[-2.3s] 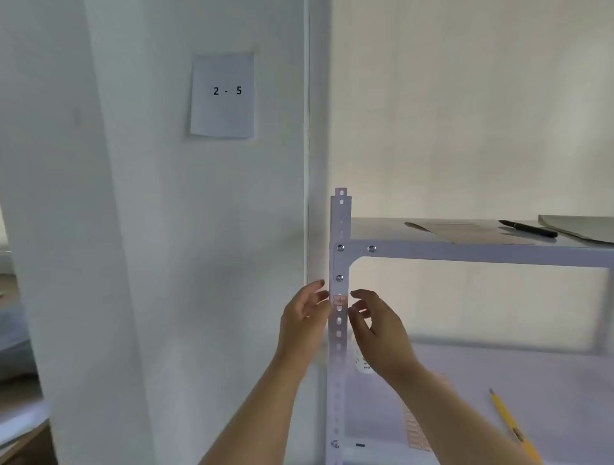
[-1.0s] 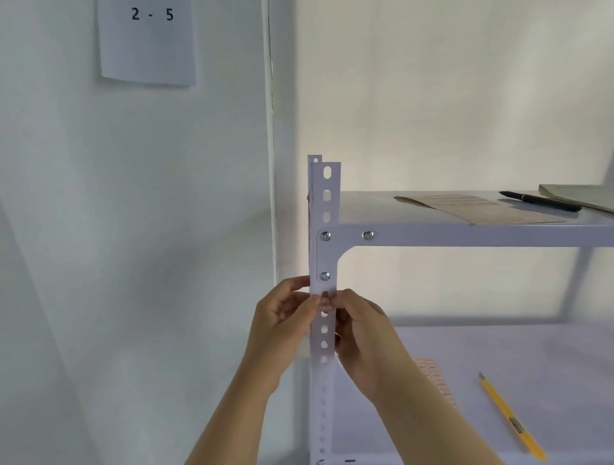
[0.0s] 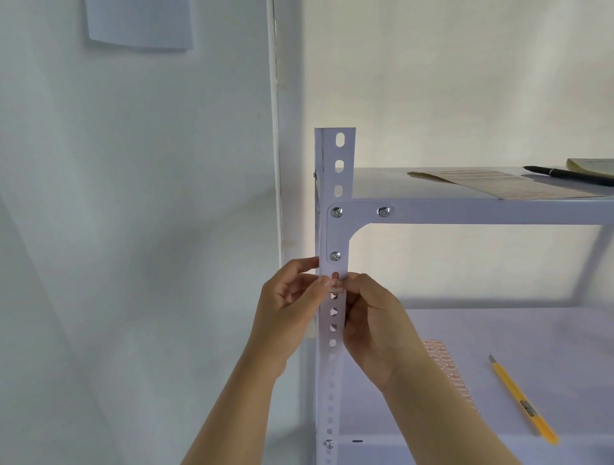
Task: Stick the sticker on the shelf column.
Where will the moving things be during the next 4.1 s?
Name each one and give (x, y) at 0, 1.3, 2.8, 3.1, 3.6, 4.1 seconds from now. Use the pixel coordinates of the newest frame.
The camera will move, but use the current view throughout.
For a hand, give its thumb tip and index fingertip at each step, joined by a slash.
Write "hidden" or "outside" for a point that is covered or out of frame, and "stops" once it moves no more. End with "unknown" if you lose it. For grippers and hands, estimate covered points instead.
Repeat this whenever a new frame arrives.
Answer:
right hand: (340, 278)/(321, 274) (333, 283)/(319, 278) (336, 286)/(324, 281) (339, 283)/(317, 276) (334, 282)/(320, 279) (344, 290)/(343, 289)

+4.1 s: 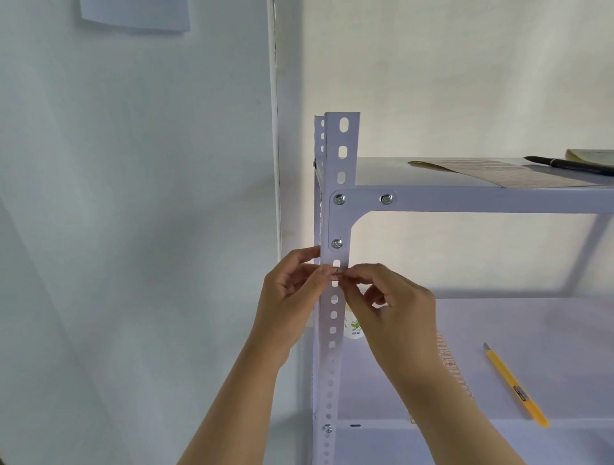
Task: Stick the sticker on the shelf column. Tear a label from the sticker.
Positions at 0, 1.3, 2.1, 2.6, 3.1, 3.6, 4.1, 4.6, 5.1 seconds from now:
small red-bordered label: (338, 274) (336, 272) (334, 278) (346, 287) (365, 301) (380, 302) stops
left hand: (325, 267)/(330, 251) (325, 269)/(329, 252) (322, 269)/(327, 250) (319, 268)/(316, 247) (359, 301)/(353, 293) (376, 305)/(374, 303) (373, 305)/(386, 294) (375, 303)/(384, 285) (375, 301)/(380, 288)
right hand: (346, 278)/(344, 277) (346, 271)/(347, 269) (344, 283)/(344, 289) (349, 284)/(359, 295) (372, 305)/(377, 312) (391, 314)/(384, 304) (386, 305)/(390, 306) (394, 296)/(387, 297) (391, 303)/(385, 295)

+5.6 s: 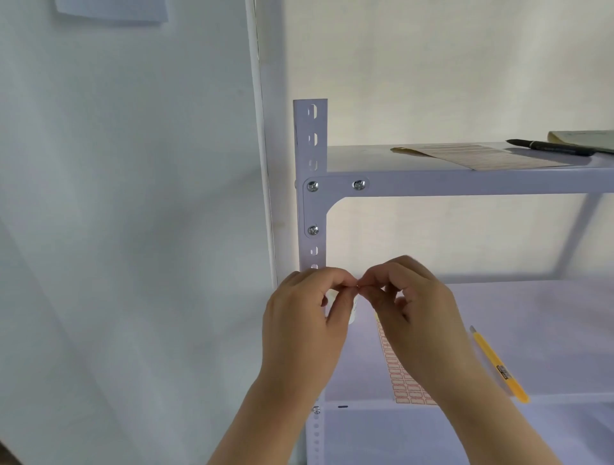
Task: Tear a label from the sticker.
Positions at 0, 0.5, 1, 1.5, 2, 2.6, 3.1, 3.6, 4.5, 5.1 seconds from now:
small red-bordered label: (358, 285) (382, 285) (419, 279) (441, 288) (392, 273) (351, 274) hidden hidden hidden hidden
sheet of red-bordered labels: (399, 366) (399, 366) (399, 366) (399, 366) (399, 366) (399, 366) (399, 366) (399, 366) (410, 365) (431, 343)
small red-bordered label: hidden hidden hidden hidden hidden hidden hidden (416, 312) (416, 295) (416, 282)
left hand: (354, 286)/(357, 279) (377, 288)/(385, 282) (414, 282)/(424, 271) (433, 290)/(442, 284) (387, 274)/(392, 272) (346, 272)/(350, 271) (355, 270)/(358, 267) (403, 312)/(399, 300) (416, 316)/(401, 297) (414, 289)/(410, 291)
right hand: (366, 289)/(359, 291) (386, 290)/(387, 268) (433, 297)/(437, 283) (447, 289)/(450, 299) (400, 278)/(396, 277) (359, 276)/(352, 276) (387, 274)/(380, 275) (431, 304)/(420, 304) (421, 315)/(414, 307) (428, 285)/(426, 280)

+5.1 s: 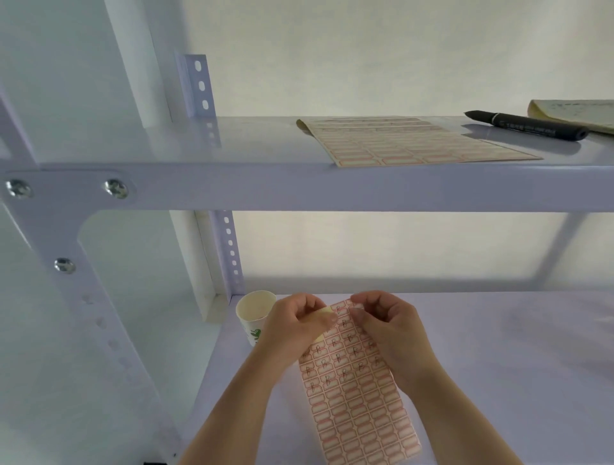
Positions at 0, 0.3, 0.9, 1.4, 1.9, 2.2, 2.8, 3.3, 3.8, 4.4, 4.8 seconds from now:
sheet of red-bordered labels: (355, 383) (355, 376) (355, 373) (347, 366) (344, 363) (341, 361) (345, 364) (354, 375) (355, 378) (348, 411) (348, 411)
small red-bordered label: (339, 306) (343, 296) (349, 282) (341, 289) (344, 288) (345, 277) (359, 284) (372, 300) (355, 305) (366, 306) (342, 302)
left hand: (336, 314)/(331, 316) (330, 306)/(333, 305) (332, 289)/(341, 286) (331, 291)/(338, 287) (331, 295)/(340, 289) (328, 292)/(338, 282) (331, 288)/(335, 283) (338, 299)/(345, 296) (334, 299)/(338, 294) (352, 303)/(355, 309) (337, 300)/(347, 303)
right hand: (354, 310)/(350, 304) (361, 304)/(359, 304) (342, 293)/(350, 283) (340, 294)/(338, 296) (346, 292)/(341, 297) (346, 290)/(343, 296) (368, 282)/(365, 290) (375, 296)/(371, 304) (362, 301)/(359, 309) (370, 301)/(372, 316) (346, 309)/(339, 317)

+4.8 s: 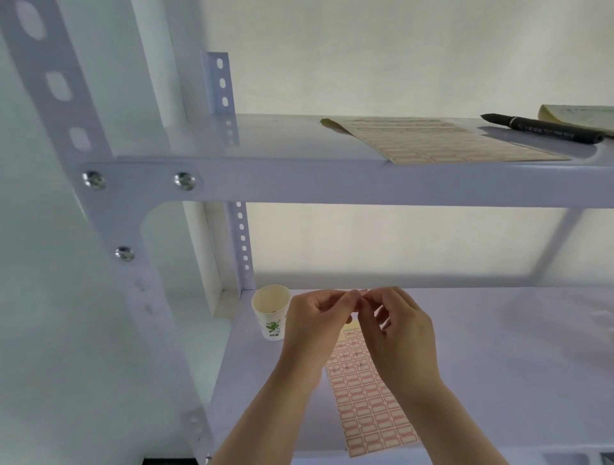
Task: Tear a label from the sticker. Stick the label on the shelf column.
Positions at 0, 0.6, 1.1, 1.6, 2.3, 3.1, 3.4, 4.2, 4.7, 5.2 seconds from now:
small red-bordered label: (362, 293) (335, 342) (300, 391) (163, 375) (130, 293) (133, 296) (140, 293) (147, 287) (154, 290) (148, 290)
left hand: (358, 291)/(368, 295) (324, 341)/(331, 343) (287, 388)/(293, 374) (153, 367)/(156, 370) (117, 301)/(115, 294) (125, 297)/(107, 303) (133, 291)/(109, 268) (135, 282)/(133, 285) (136, 295)/(139, 281) (142, 286)/(135, 292)
right hand: (364, 301)/(358, 308) (347, 347)/(336, 348) (317, 388)/(302, 403) (183, 365)/(161, 386) (151, 299)/(137, 296) (153, 295)/(148, 296) (150, 292)/(155, 293) (156, 281)/(163, 306) (168, 297)/(149, 301) (152, 282)/(151, 309)

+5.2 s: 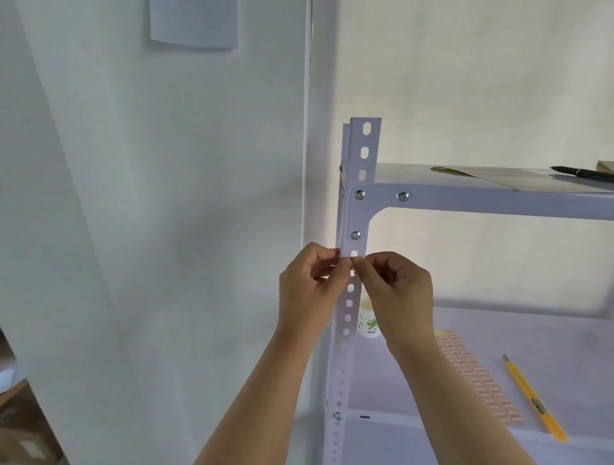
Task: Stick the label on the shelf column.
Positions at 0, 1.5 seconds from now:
right hand: (359, 256)/(358, 271) (371, 270)/(354, 269)

